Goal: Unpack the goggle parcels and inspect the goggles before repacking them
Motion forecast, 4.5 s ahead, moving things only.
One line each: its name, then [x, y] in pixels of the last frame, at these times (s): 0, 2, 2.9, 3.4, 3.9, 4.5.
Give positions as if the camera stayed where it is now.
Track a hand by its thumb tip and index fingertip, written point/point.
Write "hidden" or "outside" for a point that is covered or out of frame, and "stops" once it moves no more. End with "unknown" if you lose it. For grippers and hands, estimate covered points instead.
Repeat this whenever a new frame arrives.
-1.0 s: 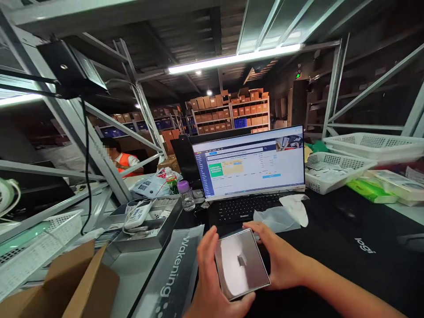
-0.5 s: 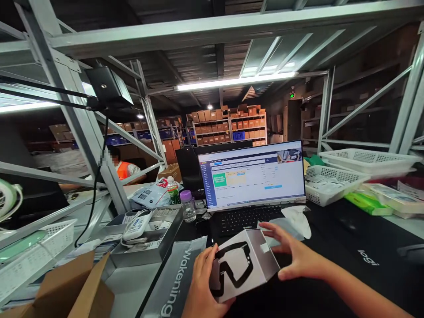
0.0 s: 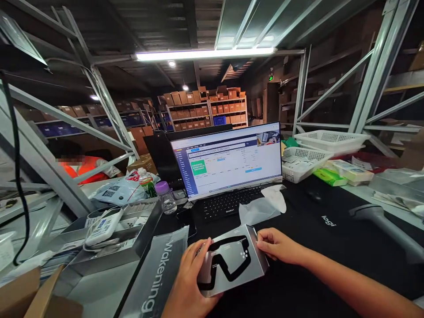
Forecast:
silver box sleeve with goggle print: [229, 261] [245, 245] [218, 254] [202, 257] [205, 256] [210, 256]
silver inner box tray: hidden hidden [271, 236] [265, 239] [261, 242] [262, 241]
left hand: [209, 285]/[210, 242] [223, 289]/[205, 240] [195, 280]/[188, 241] [179, 281]/[173, 243] unknown

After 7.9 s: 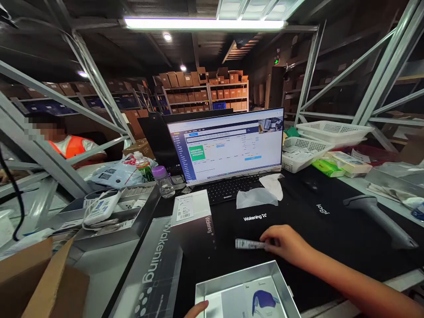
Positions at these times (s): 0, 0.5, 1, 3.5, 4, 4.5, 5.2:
silver inner box tray: hidden hidden [271, 259] [246, 199] stops
black Wakening goggle case: [258, 222] [258, 222] [260, 209] [270, 248] [282, 237] [273, 215] [274, 247]
gray drawstring pouch: hidden hidden hidden hidden hidden [256, 190] [272, 226]
right hand: [268, 247]/[261, 243] [267, 266]/[260, 264] [273, 226]/[265, 197] [292, 232]/[267, 228] unknown

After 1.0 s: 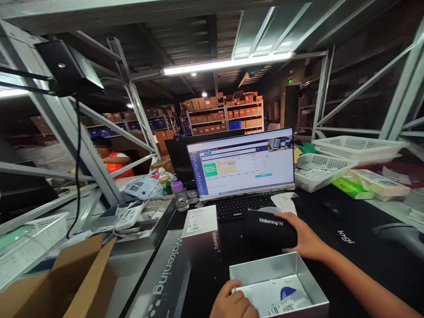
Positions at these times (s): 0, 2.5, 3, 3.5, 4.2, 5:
silver inner box tray: [278, 287] [254, 217] stops
black Wakening goggle case: [270, 230] [277, 273] [289, 262] [280, 237] [281, 273] [286, 254]
gray drawstring pouch: hidden hidden hidden [263, 209] [281, 250] [295, 206]
left hand: [249, 303]/outside [273, 287]/[270, 245] [287, 281]/[260, 232] [255, 211]/[279, 217] [287, 294]/[275, 268] [274, 280]/[272, 289]
right hand: [283, 250]/[275, 217] [301, 258]/[272, 249] unknown

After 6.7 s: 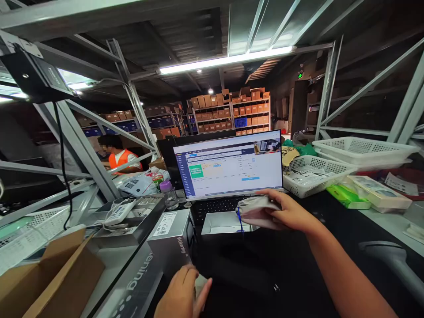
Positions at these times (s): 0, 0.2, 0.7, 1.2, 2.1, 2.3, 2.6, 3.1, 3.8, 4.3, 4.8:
gray drawstring pouch: [259, 212] [246, 209] [228, 228] [238, 237] [239, 237] [235, 240] [236, 243] [234, 247] [244, 209] [264, 224] [265, 241]
clear goggles: hidden hidden hidden hidden hidden hidden hidden hidden hidden [311, 178] [264, 199]
left hand: [210, 274]/[205, 269] [225, 243]/[216, 223] [230, 235]/[222, 222] [233, 239]/[234, 241] [221, 230]/[224, 235] [219, 235]/[223, 236] [221, 239]/[227, 239] [210, 229]/[219, 231] [228, 224]/[229, 212] [245, 240]/[251, 228] [244, 243]/[242, 223]
right hand: [269, 211]/[256, 193] [256, 216]/[251, 186] [240, 242]/[233, 202] [252, 235]/[243, 235] [246, 243]/[257, 247] [250, 243]/[261, 254] [248, 240]/[241, 240] [242, 234]/[239, 236] [264, 209]/[266, 215] [322, 182]/[317, 184] [285, 193]/[279, 192]

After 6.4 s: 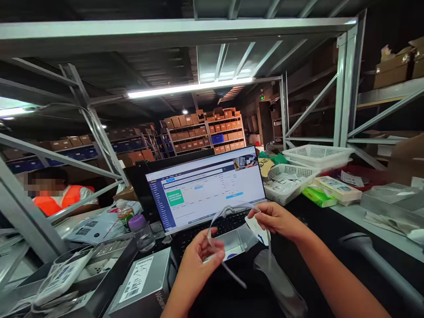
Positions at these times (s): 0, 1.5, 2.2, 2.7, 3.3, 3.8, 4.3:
clear goggles: [232, 225] [236, 258] [232, 266] [237, 288] [229, 265] [227, 263] [228, 268]
white cleaning cloth: [258, 230] [258, 226] [266, 234] [261, 269] [253, 225] [246, 273] [245, 271]
left hand: [224, 248]/[214, 229] [222, 264]/[225, 246] [216, 269]/[224, 249] [229, 298]/[250, 284] [208, 265]/[224, 242] [217, 261]/[222, 240] [223, 264]/[228, 251]
right hand: [252, 215]/[248, 221] [265, 214]/[263, 215] [258, 202]/[260, 201] [240, 258]/[235, 238] [260, 200]/[256, 201] [245, 266]/[246, 271] [249, 276]/[262, 262]

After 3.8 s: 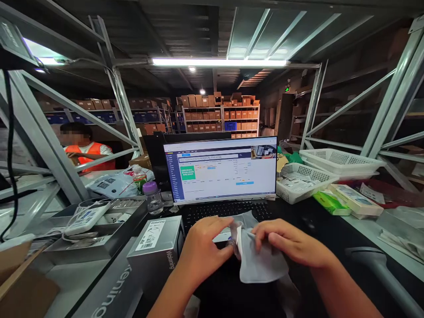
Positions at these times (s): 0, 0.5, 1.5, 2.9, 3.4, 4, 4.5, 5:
clear goggles: [236, 242] [239, 247] [246, 246] [253, 259] [252, 254] [229, 204] [240, 213] [239, 212]
white cleaning cloth: [260, 256] [255, 254] [258, 250] [271, 269] [278, 261] [269, 207] [245, 237] [247, 235]
left hand: [226, 239]/[235, 221] [233, 242]/[240, 232] [245, 247]/[249, 242] [240, 247]/[249, 241] [235, 245]/[243, 237] [213, 223]/[209, 208] [230, 234]/[228, 217] [228, 236]/[231, 213]
right hand: [260, 249]/[257, 255] [258, 259]/[272, 250] [251, 247]/[268, 245] [268, 277]/[286, 258] [275, 265]/[290, 245] [284, 192]/[276, 190] [243, 232]/[264, 247] [247, 224]/[264, 240]

